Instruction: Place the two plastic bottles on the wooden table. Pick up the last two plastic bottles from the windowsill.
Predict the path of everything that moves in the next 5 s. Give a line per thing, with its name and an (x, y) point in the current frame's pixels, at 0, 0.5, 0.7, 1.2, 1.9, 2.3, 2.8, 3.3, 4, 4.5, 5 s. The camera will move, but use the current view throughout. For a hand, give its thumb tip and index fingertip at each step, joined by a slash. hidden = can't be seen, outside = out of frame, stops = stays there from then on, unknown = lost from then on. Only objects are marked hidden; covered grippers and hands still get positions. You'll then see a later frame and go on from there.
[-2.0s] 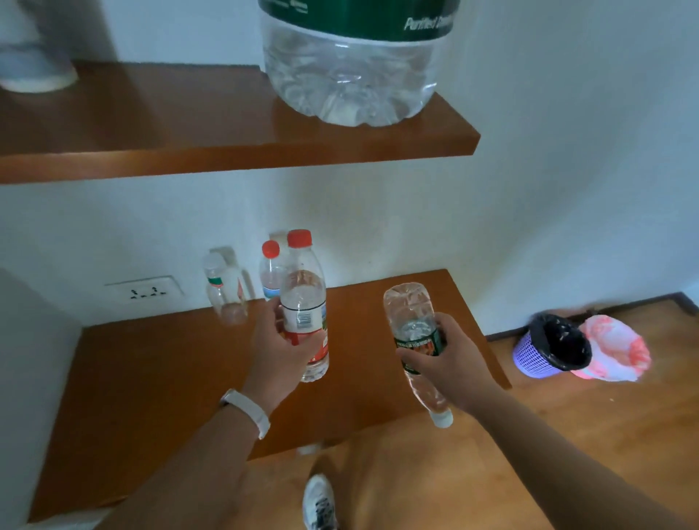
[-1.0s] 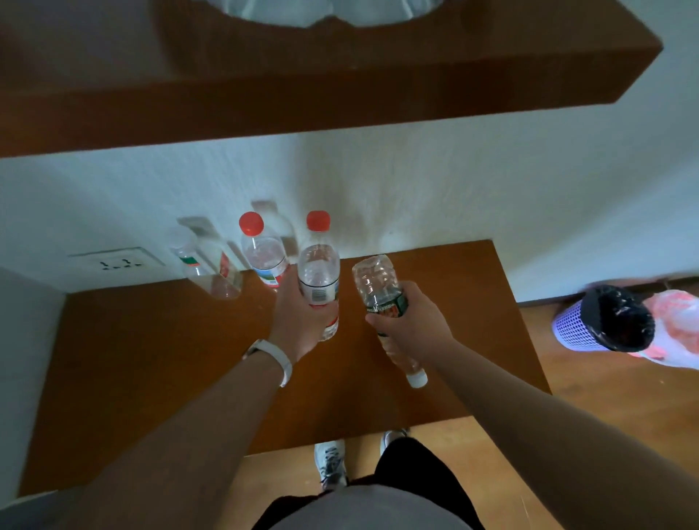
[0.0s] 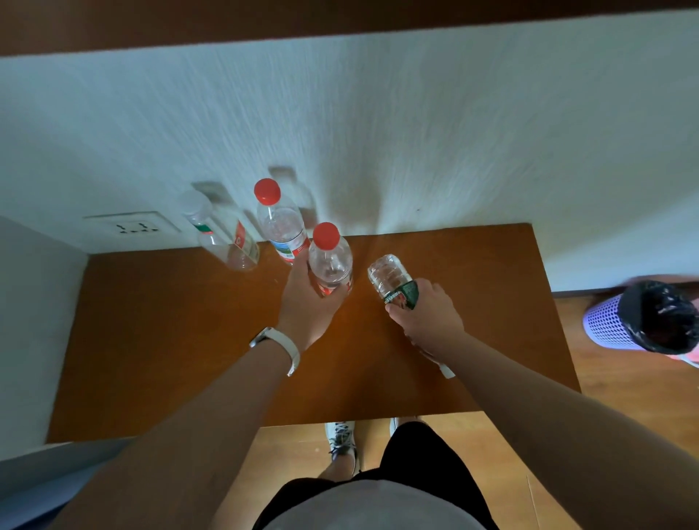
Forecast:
green-label plastic bottle with white cap: (407, 309) (419, 325) (419, 325) (419, 325) (419, 325) (419, 325) hidden hidden hidden hidden hidden
left hand: (349, 287)/(325, 252) (317, 305)/(303, 261) (305, 317)/(294, 275) (296, 345)/(276, 296) outside outside unknown
right hand: (388, 304)/(411, 287) (404, 300)/(414, 270) (404, 308)/(414, 267) (406, 318)/(403, 270) outside/(294, 447) outside unknown

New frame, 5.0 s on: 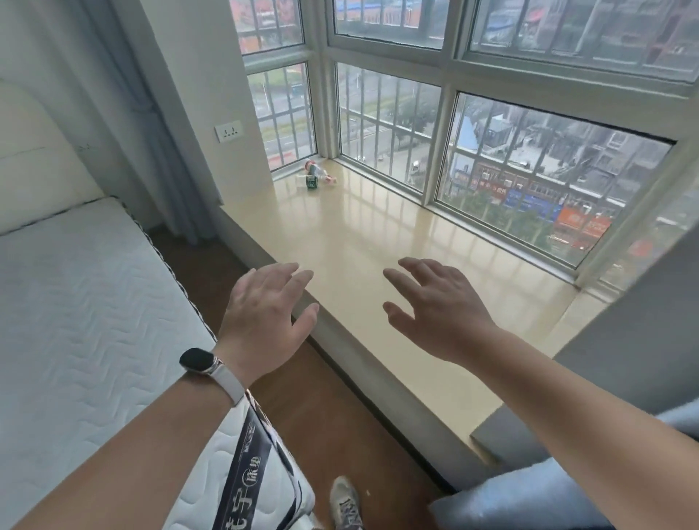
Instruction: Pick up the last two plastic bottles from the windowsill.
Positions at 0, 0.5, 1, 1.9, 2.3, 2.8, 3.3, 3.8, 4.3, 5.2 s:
left hand: (311, 305)/(305, 277) (265, 231)/(259, 216) (257, 206)/(252, 196) (220, 153)/(212, 143) (174, 151)/(167, 140) (131, 144)/(125, 135) (164, 134)/(161, 129) (216, 111)/(216, 106) (267, 116)/(271, 115) (313, 165)/(318, 165)
right hand: (387, 304)/(387, 270) (329, 228)/(332, 208) (308, 204)/(309, 190) (254, 145)/(251, 137) (210, 136)/(211, 131) (163, 130)/(164, 122) (194, 131)/(198, 125) (236, 114)/(242, 110) (284, 124)/(292, 124) (315, 172)/(326, 178)

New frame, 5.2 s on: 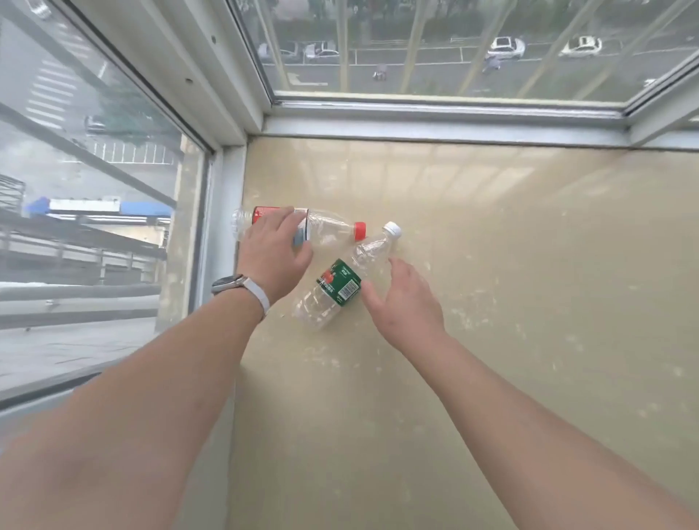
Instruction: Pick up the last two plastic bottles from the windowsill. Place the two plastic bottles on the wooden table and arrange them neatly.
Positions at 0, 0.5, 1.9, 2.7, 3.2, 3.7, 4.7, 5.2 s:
red-capped plastic bottle: (303, 227) (303, 225) (518, 338) hidden hidden hidden hidden hidden
green-label plastic bottle with white cap: (346, 276) (340, 269) (594, 424) hidden hidden hidden hidden hidden
left hand: (305, 245)/(299, 219) (296, 245)/(290, 209) (514, 413)/(524, 368) unknown
right hand: (364, 281)/(390, 259) (334, 260)/(380, 257) (574, 441)/(620, 352) unknown

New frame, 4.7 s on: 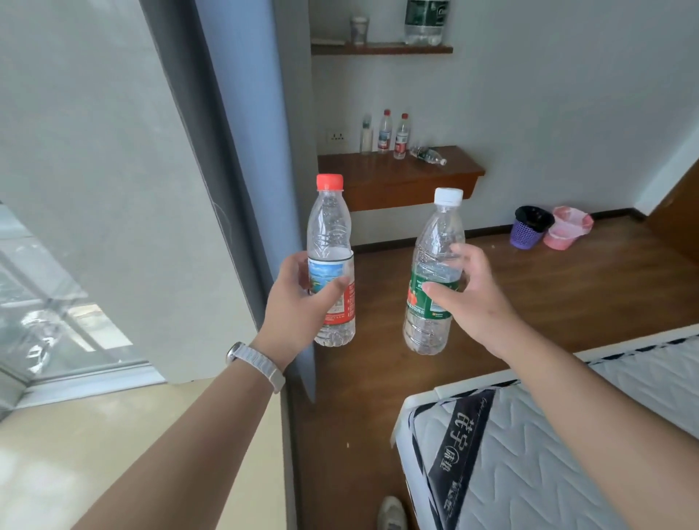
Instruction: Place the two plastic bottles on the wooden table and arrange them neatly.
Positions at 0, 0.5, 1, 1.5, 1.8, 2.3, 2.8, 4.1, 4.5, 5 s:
red-capped plastic bottle: (331, 262) (353, 200) (374, 160) (383, 145) (378, 128) (372, 120) (400, 113) (445, 102) (440, 108) (435, 114)
green-label plastic bottle with white cap: (435, 274) (420, 213) (435, 166) (433, 152) (418, 134) (414, 124) (436, 112) (472, 103) (463, 107) (453, 112)
left hand: (343, 275)/(320, 259) (363, 207)/(344, 198) (382, 167)/(366, 157) (390, 153)/(378, 140) (382, 134)/(374, 125) (376, 127)/(370, 117) (404, 119)/(397, 110) (449, 106)/(442, 101) (444, 112)/(437, 107) (440, 119)/(433, 112)
right hand: (425, 285)/(447, 246) (412, 218)/(429, 195) (429, 166)/(444, 151) (425, 152)/(439, 143) (409, 133)/(426, 128) (407, 126)/(422, 116) (430, 112)/(442, 104) (466, 104)/(477, 98) (459, 108)/(468, 101) (451, 112)/(455, 109)

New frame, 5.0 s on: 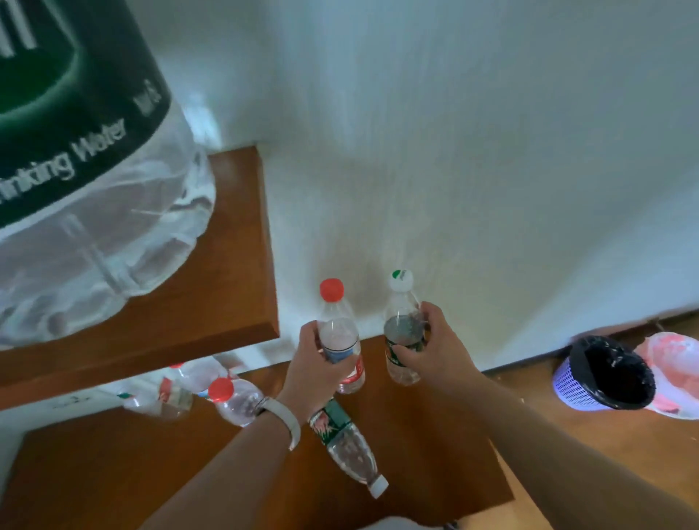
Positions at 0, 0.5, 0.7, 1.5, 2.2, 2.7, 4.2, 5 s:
red-capped plastic bottle: (240, 402) (240, 402) (240, 402) (240, 402) (240, 402) (240, 402) (247, 377) (253, 360)
green-label plastic bottle with white cap: (343, 439) (343, 439) (343, 439) (343, 439) (343, 439) (339, 431) (292, 368) (295, 351)
red-capped plastic bottle: (341, 338) (355, 325) (354, 322) (353, 333) (345, 338) stops
green-label plastic bottle with white cap: (404, 329) (397, 318) (393, 320) stops
left hand: (358, 358)/(334, 329) (368, 346)/(341, 323) (369, 344)/(344, 324) (367, 356)/(336, 329) (324, 454)/(310, 424) (268, 445)/(230, 425) (262, 380)/(240, 361) (268, 362)/(244, 341)
right hand: (390, 350)/(411, 307) (391, 339)/(400, 303) (387, 342)/(395, 304) (394, 347)/(404, 306) (380, 430)/(376, 400) (364, 500)/(369, 456) (291, 363)/(298, 343) (282, 346)/(299, 319)

